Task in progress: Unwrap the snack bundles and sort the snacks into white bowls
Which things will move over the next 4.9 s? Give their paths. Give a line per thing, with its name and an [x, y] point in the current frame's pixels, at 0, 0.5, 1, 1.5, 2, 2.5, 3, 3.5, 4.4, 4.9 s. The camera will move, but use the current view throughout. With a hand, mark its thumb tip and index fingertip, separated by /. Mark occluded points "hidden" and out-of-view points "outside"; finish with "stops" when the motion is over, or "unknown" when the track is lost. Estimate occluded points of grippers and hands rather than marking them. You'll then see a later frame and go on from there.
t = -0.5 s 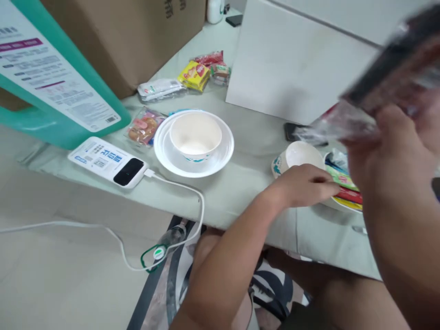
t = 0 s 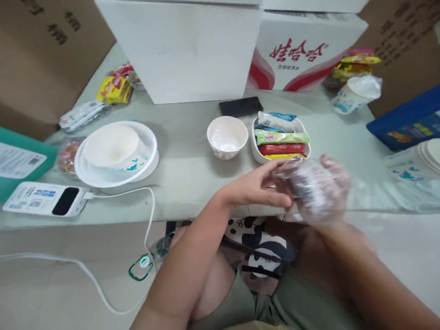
brown snack packet: [311, 188] [319, 181] [323, 176] [298, 183] [296, 181] [296, 182] [290, 172] [298, 178] [300, 184] [304, 177]
clear plastic wrap: [313, 191] [319, 187] [324, 176] [299, 183] [297, 181] [296, 182] [290, 172] [298, 179] [312, 186] [303, 177]
white utility knife: [321, 174] [321, 174] [321, 174] [318, 171] [325, 176] [277, 182] [281, 187] [315, 177] [340, 179] [340, 179]

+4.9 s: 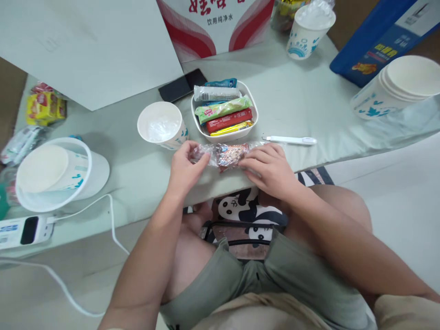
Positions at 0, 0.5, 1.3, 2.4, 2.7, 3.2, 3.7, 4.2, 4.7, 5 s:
brown snack packet: [229, 154] [226, 155] [230, 157] [228, 172] [254, 155] [203, 85] [210, 102] stops
clear plastic wrap: [227, 154] [222, 154] [233, 158] [246, 158] [227, 168] [241, 168] [230, 166] [227, 166] [227, 166] [221, 171]
left hand: [207, 152]/[199, 150] [198, 145]/[196, 150] [215, 162]/[218, 157] [203, 147]/[205, 157] [197, 149]/[199, 158] [202, 150]/[205, 161] [201, 152]/[204, 162] [203, 151]/[205, 163] [203, 150]/[202, 162] [200, 148]/[196, 164]
right hand: [248, 170]/[239, 166] [249, 157]/[246, 158] [240, 151]/[234, 151] [231, 182]/[223, 156] [247, 172]/[253, 136] [211, 101]/[195, 69] [211, 111]/[202, 98] [239, 74]/[248, 81] [245, 97]/[246, 92] [255, 177]/[234, 177]

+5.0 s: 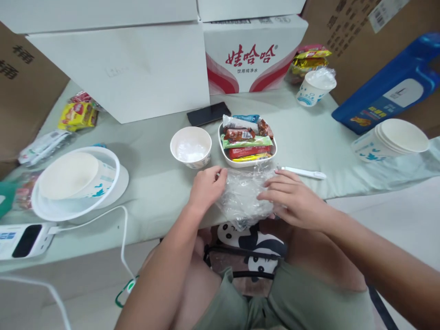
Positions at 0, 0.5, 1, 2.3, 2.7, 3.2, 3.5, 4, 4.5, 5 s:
clear plastic wrap: [246, 194] [257, 191] [259, 191] [264, 200] [258, 202] [260, 203] [258, 203] [272, 199] [285, 208] [281, 240]
left hand: [226, 170]/[221, 185] [207, 175]/[201, 190] [231, 197]/[228, 192] [245, 201]/[241, 209] [228, 190]/[223, 194] [228, 204]/[230, 182] [220, 208]/[225, 192] [271, 230]/[269, 211] [263, 215]/[273, 197] [269, 199]/[278, 186]
right hand: [281, 204]/[261, 202] [309, 210]/[308, 216] [312, 193]/[317, 206] [296, 184]/[304, 197] [297, 190]/[297, 189] [305, 190]/[306, 187] [305, 192]/[306, 189] [303, 194]/[305, 183] [329, 188]/[330, 182] [291, 216]/[283, 179]

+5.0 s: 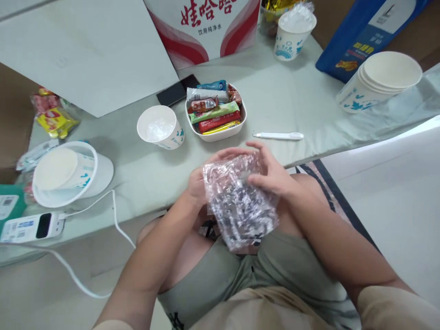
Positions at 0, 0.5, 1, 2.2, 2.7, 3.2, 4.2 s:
clear plastic wrap: [239, 200] [231, 165] [240, 173] [217, 149] [158, 133] [160, 135] hidden
wrapped yellow snack bundle: [56, 122] [56, 122] [56, 122] [56, 122] [56, 122] [56, 122] [44, 125]
left hand: [222, 164]/[235, 152] [227, 167]/[223, 158] [218, 162]/[218, 161] [188, 150]/[190, 153] [155, 149]/[155, 163] [90, 159]/[97, 173] [82, 161]/[83, 174]
right hand: [246, 177]/[246, 145] [240, 157]/[242, 155] unknown

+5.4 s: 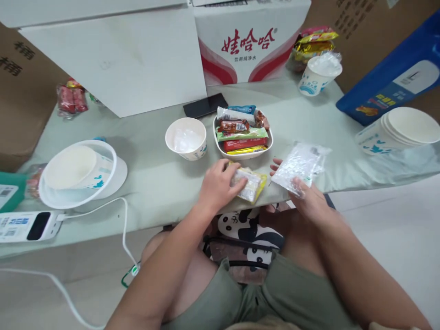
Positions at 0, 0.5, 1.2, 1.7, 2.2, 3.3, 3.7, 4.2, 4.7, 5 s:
white utility knife: [301, 166] [301, 166] [301, 166] [301, 166] [301, 166] [260, 163] [261, 177] [293, 167] [304, 169] [304, 169]
white snack packets: hidden [267, 205] [248, 175] [259, 170] [254, 163] [243, 162] [238, 158] [227, 154] [223, 154] [219, 155]
clear plastic wrap: hidden [267, 205] [248, 175] [259, 170] [253, 159] [243, 162] [238, 158] [225, 152] [221, 152] [218, 153]
wrapped yellow snack bundle: [249, 184] [254, 193] [254, 193] [254, 193] [254, 193] [254, 193] [254, 193] [254, 193] [238, 181] [243, 169]
left hand: [242, 177]/[239, 166] [248, 178]/[251, 168] [241, 181]/[236, 167] [256, 171]/[236, 151] unknown

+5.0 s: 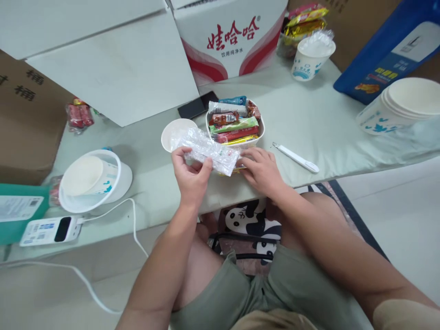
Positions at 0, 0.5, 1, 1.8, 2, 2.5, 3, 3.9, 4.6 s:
white snack packets: [210, 151] [225, 154] [229, 166] [234, 172] [235, 174] [232, 177] [220, 187] [230, 112] [237, 111]
clear plastic wrap: [208, 149] [225, 153] [229, 166] [234, 175] [234, 187] [227, 207] [221, 202] [232, 180] [227, 191]
wrapped yellow snack bundle: [238, 163] [244, 144] stops
left hand: [213, 158]/[191, 153] [227, 163]/[207, 153] [199, 155]/[199, 163] [208, 180]/[212, 183] [212, 200]/[213, 203] [223, 189]/[224, 172] [203, 161]/[205, 168] [203, 157]/[199, 169] [209, 169]/[208, 175]
right hand: [242, 168]/[236, 165] [250, 160]/[237, 150] [265, 167]/[260, 172] [259, 176]/[256, 180] [260, 198]/[258, 203] [247, 185]/[235, 168] [232, 188]/[219, 177] [236, 116]/[231, 100] [257, 172]/[254, 151]

